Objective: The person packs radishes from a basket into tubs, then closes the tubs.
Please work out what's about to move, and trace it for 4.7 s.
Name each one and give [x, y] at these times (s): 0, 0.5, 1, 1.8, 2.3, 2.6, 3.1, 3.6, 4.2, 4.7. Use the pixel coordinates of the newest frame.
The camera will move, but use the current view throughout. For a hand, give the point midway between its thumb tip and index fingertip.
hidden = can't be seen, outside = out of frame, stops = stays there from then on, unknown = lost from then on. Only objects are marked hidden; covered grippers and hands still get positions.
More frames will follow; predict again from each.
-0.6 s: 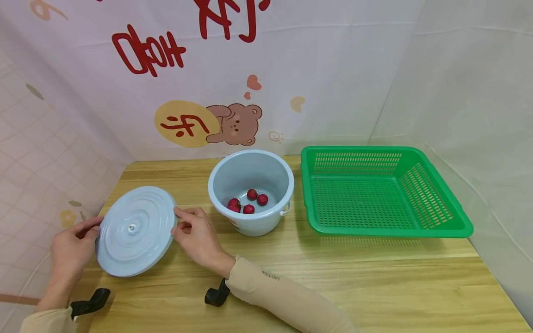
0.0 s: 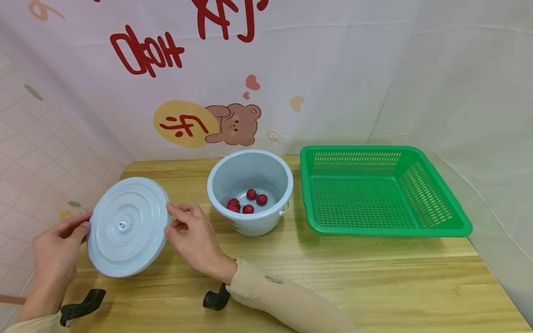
light blue round lid: [128, 227] [131, 222] [139, 216] [171, 203] [195, 196] [209, 191] [228, 185] [241, 183] [247, 181] [249, 181]
left hand: [89, 218] [87, 211] [92, 202] [120, 193] [142, 192] [156, 190] [175, 188] [190, 187] [201, 186] [207, 189]
right hand: [165, 218] [169, 214] [181, 207] [220, 194] [245, 187] [260, 182] [278, 177] [288, 172] stops

